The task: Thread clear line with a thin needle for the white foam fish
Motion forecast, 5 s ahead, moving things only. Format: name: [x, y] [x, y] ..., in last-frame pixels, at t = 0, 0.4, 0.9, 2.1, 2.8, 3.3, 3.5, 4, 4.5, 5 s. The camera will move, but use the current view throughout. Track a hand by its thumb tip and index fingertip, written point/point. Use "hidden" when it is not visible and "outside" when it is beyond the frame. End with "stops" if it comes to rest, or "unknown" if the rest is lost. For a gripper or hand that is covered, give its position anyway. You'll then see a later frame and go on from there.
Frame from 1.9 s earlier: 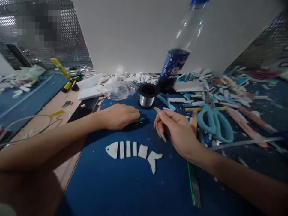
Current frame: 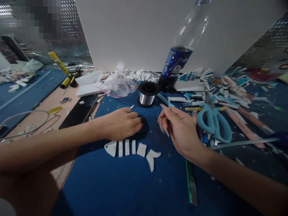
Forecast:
thin needle: hidden hidden [150, 111] [147, 113] [147, 114] [146, 114] [146, 114] [145, 116] [142, 120] [141, 116]
clear fishing line: hidden [145, 127] [141, 105] [145, 112] [145, 112] [145, 112] [145, 113] [145, 115] [143, 121] [143, 120]
left hand: [137, 129]/[136, 128] [142, 128]/[136, 127] [139, 105]/[135, 116] [144, 113]/[140, 123] [144, 114]/[141, 123] [144, 114]/[141, 123] [143, 114]/[141, 123] [144, 116]/[139, 125] [145, 118]/[139, 124] [137, 111]/[129, 119]
right hand: [164, 104]/[163, 120] [163, 105]/[162, 120] [153, 112]/[154, 126] [150, 117]/[149, 130] [151, 118]/[150, 130] [151, 118]/[150, 130] [150, 117]/[150, 130] [148, 119]/[149, 132] [145, 120]/[150, 136] [146, 119]/[152, 135]

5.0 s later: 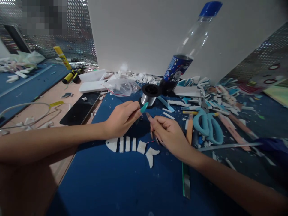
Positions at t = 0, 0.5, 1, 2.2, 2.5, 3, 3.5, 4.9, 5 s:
thin needle: [144, 115] [143, 118] [143, 115] [150, 115] [157, 109] [162, 106] [164, 107] [152, 113] [152, 113]
clear fishing line: [145, 119] [145, 120] [146, 119] [149, 117] [150, 111] [158, 116] [158, 116] [151, 113] [151, 113]
left hand: [141, 110]/[133, 117] [140, 111]/[133, 119] [140, 110]/[135, 117] [145, 114]/[141, 115] [139, 107]/[137, 111] [150, 118]/[148, 116] [147, 121]/[149, 120] [150, 113]/[143, 123] [150, 113]/[143, 123]
right hand: [149, 117]/[153, 133] [149, 120]/[153, 135] [155, 112]/[151, 126] [152, 114]/[151, 125] [159, 109]/[158, 123] [165, 106]/[164, 117] [166, 106]/[165, 118] [156, 119]/[156, 130] [156, 118]/[155, 130]

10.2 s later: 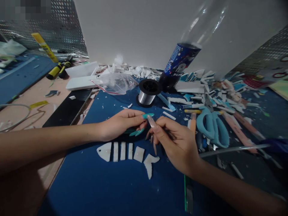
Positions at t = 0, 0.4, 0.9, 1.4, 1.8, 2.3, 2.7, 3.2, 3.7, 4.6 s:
thin needle: [148, 119] hidden hidden hidden hidden hidden hidden hidden [157, 111] [154, 112]
clear fishing line: [147, 119] hidden hidden hidden hidden hidden hidden hidden [153, 114] [151, 114]
left hand: [148, 116]/[140, 128] [148, 119]/[139, 128] [149, 117]/[139, 127] [149, 119]/[141, 127] [148, 119]/[140, 128] [149, 122]/[145, 132] [150, 122]/[155, 132] [153, 118]/[146, 128] [150, 115]/[144, 124] [148, 115]/[145, 123]
right hand: [152, 124]/[154, 140] [151, 125]/[153, 141] [151, 124]/[152, 138] [150, 125]/[153, 140] [152, 123]/[153, 137] [152, 124]/[152, 138] [152, 122]/[149, 134] [152, 121]/[155, 137] [162, 115]/[158, 126] [158, 116]/[155, 127]

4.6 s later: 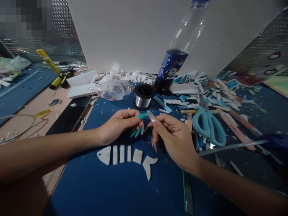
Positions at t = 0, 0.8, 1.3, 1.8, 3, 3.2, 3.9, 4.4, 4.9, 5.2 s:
clear fishing line: [146, 116] [146, 116] [146, 115] [146, 115] [146, 115] [146, 115] [145, 118] [135, 115] [147, 118] [146, 122]
left hand: [143, 117]/[140, 125] [143, 117]/[140, 125] [143, 116]/[140, 125] [143, 117]/[139, 125] [144, 117]/[140, 125] [144, 117]/[140, 125] [142, 118]/[135, 128] [125, 105]/[124, 117] [137, 116]/[133, 124] [139, 118]/[134, 125]
right hand: [152, 118]/[150, 128] [153, 118]/[150, 127] [152, 118]/[149, 128] [152, 118]/[150, 127] [152, 118]/[149, 128] [151, 119]/[149, 127] [150, 120]/[149, 134] [147, 118]/[148, 134] [155, 114]/[150, 124] [146, 122]/[144, 134]

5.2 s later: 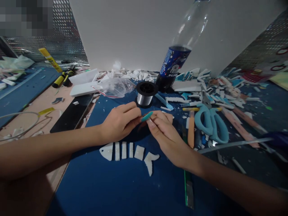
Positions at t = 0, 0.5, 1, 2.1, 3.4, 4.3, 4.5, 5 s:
thin needle: [151, 113] [148, 112] [143, 116] [143, 116] [152, 109] stops
clear fishing line: [148, 119] [145, 111] [133, 120] [140, 122] [148, 116] [149, 115] [149, 114] [149, 117]
left hand: [141, 115]/[136, 122] [139, 109]/[132, 113] [109, 120]/[113, 124] [129, 124]/[121, 125] [140, 116]/[135, 111] [139, 114]/[134, 114] [140, 115]/[137, 115] [139, 119]/[141, 120]
right hand: [148, 119]/[146, 131] [151, 116]/[152, 131] [147, 118]/[141, 128] [146, 116]/[145, 123] [155, 108]/[154, 119] [155, 108]/[155, 120] stops

